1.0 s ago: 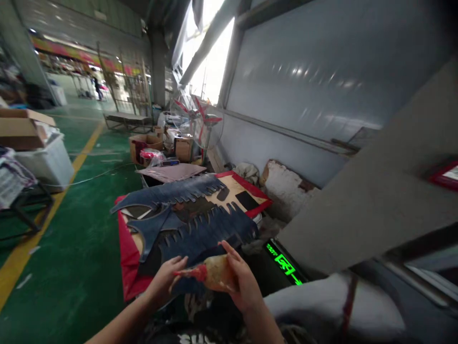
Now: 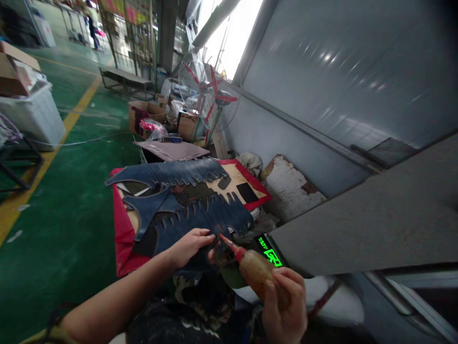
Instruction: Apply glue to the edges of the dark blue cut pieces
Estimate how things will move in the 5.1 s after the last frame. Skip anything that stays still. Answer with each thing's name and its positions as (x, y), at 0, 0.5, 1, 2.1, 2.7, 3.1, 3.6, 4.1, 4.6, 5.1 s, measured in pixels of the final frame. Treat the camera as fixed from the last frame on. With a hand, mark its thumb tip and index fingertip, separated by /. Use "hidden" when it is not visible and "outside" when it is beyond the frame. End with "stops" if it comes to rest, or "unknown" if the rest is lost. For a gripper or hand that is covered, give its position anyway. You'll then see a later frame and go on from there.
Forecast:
glue squeeze bottle with red nozzle: (258, 273) (255, 275) (265, 282) (268, 274) (264, 290) (266, 284) (255, 301) (254, 289) (256, 282) (216, 280)
dark blue cut piece: (195, 268) (194, 284) (197, 287) (203, 289) (193, 268) (187, 264) (184, 267) (182, 268) (177, 278) (186, 278)
left hand: (220, 237)/(214, 251) (219, 240)/(213, 249) (221, 243)/(214, 251) (226, 254)/(222, 261) (205, 251)/(222, 249) (201, 251)/(218, 250) (200, 255)/(217, 255) (197, 257)/(214, 257) (202, 238)/(208, 237) (241, 242)/(237, 236)
right hand: (268, 282)/(271, 278) (266, 286)/(269, 284) (275, 292)/(278, 291) (280, 285)/(282, 283) (283, 285)/(281, 283) (282, 280)/(279, 279) (273, 288)/(271, 285) (270, 283)/(266, 280) (269, 280)/(268, 274) (220, 266)/(217, 241)

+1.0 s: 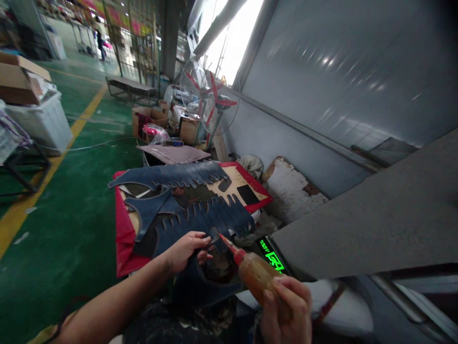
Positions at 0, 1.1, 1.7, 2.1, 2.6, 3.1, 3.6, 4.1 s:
glue squeeze bottle with red nozzle: (258, 276) (262, 271) (259, 286) (261, 281) (250, 298) (249, 287) (252, 280) (212, 277)
dark blue cut piece: (192, 282) (197, 285) (188, 264) (183, 260) (180, 262) (177, 264) (173, 274) (181, 273)
left hand: (216, 240)/(209, 248) (221, 250)/(218, 258) (201, 248)/(217, 245) (197, 247)/(213, 247) (195, 251)/(212, 251) (193, 253)/(209, 254) (198, 235)/(204, 235) (235, 239)/(231, 233)
right hand: (267, 286)/(269, 285) (273, 281)/(275, 279) (276, 281)/(276, 280) (277, 277)/(275, 277) (268, 284)/(266, 283) (265, 280)/(262, 278) (264, 278)/(264, 272) (216, 263)/(213, 238)

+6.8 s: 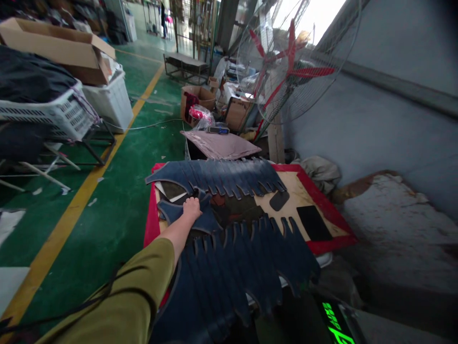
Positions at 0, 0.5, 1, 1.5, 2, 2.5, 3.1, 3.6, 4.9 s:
dark blue cut piece: (188, 212) (196, 211) outside hidden hidden hidden hidden hidden hidden
left hand: (204, 209)/(199, 203) (175, 198)/(172, 195) unknown

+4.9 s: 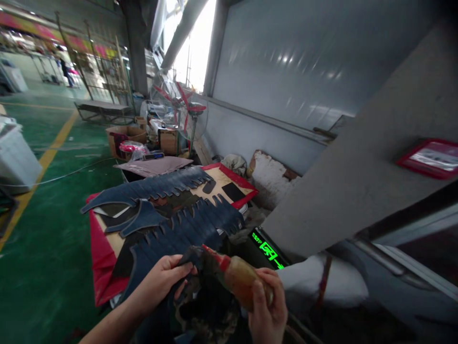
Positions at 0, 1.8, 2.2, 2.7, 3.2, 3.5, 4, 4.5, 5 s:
glue squeeze bottle with red nozzle: (242, 279) (257, 280) (253, 259) (299, 268) (299, 250) (332, 264) (361, 276) (344, 265) (338, 263)
dark blue cut piece: (168, 301) (230, 255) (250, 247) (239, 238) (248, 250) (275, 271) (300, 293) (296, 289) (276, 260)
left hand: (199, 262)/(194, 276) (229, 246)/(224, 242) (256, 254)/(256, 249) (249, 223)/(252, 235) (259, 229)/(256, 239) (280, 240)/(274, 248) (306, 252)/(294, 259) (305, 249)/(292, 256) (284, 250)/(291, 246)
right hand: (258, 283)/(257, 278) (278, 266)/(270, 255) (268, 247)/(266, 240) (313, 271)/(318, 271) (312, 258)/(315, 255) (346, 271)/(348, 268) (372, 280)/(374, 276) (358, 272)/(360, 269) (356, 255)/(347, 256)

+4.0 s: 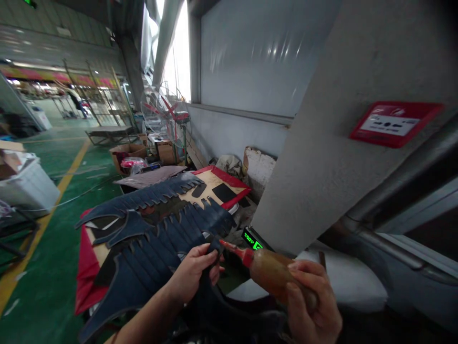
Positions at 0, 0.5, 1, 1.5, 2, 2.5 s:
glue squeeze bottle with red nozzle: (273, 273) (259, 262) (269, 260) (264, 269) (260, 270) (266, 261)
dark blue cut piece: (208, 296) (202, 292) (190, 262) (190, 259) (192, 259) (197, 255)
left hand: (221, 251)/(220, 260) (219, 248)/(219, 256) (201, 250)/(213, 246) (199, 248)/(211, 243) (201, 249)/(213, 244) (205, 247)/(217, 241)
right hand: (284, 277)/(284, 273) (272, 269)/(272, 265) (283, 250)/(282, 251) (276, 253)/(276, 256) (270, 251)/(271, 255) (276, 248)/(276, 251)

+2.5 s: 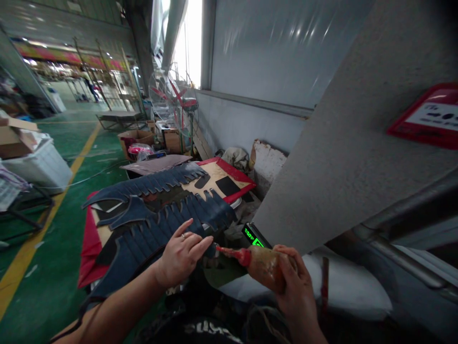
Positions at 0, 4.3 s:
glue squeeze bottle with red nozzle: (265, 267) (240, 230)
dark blue cut piece: (190, 253) (211, 173)
dark blue cut piece: (135, 210) (181, 234)
left hand: (198, 244)/(212, 240) (182, 205)/(189, 212)
right hand: (278, 255)/(277, 257) (250, 228)/(252, 226)

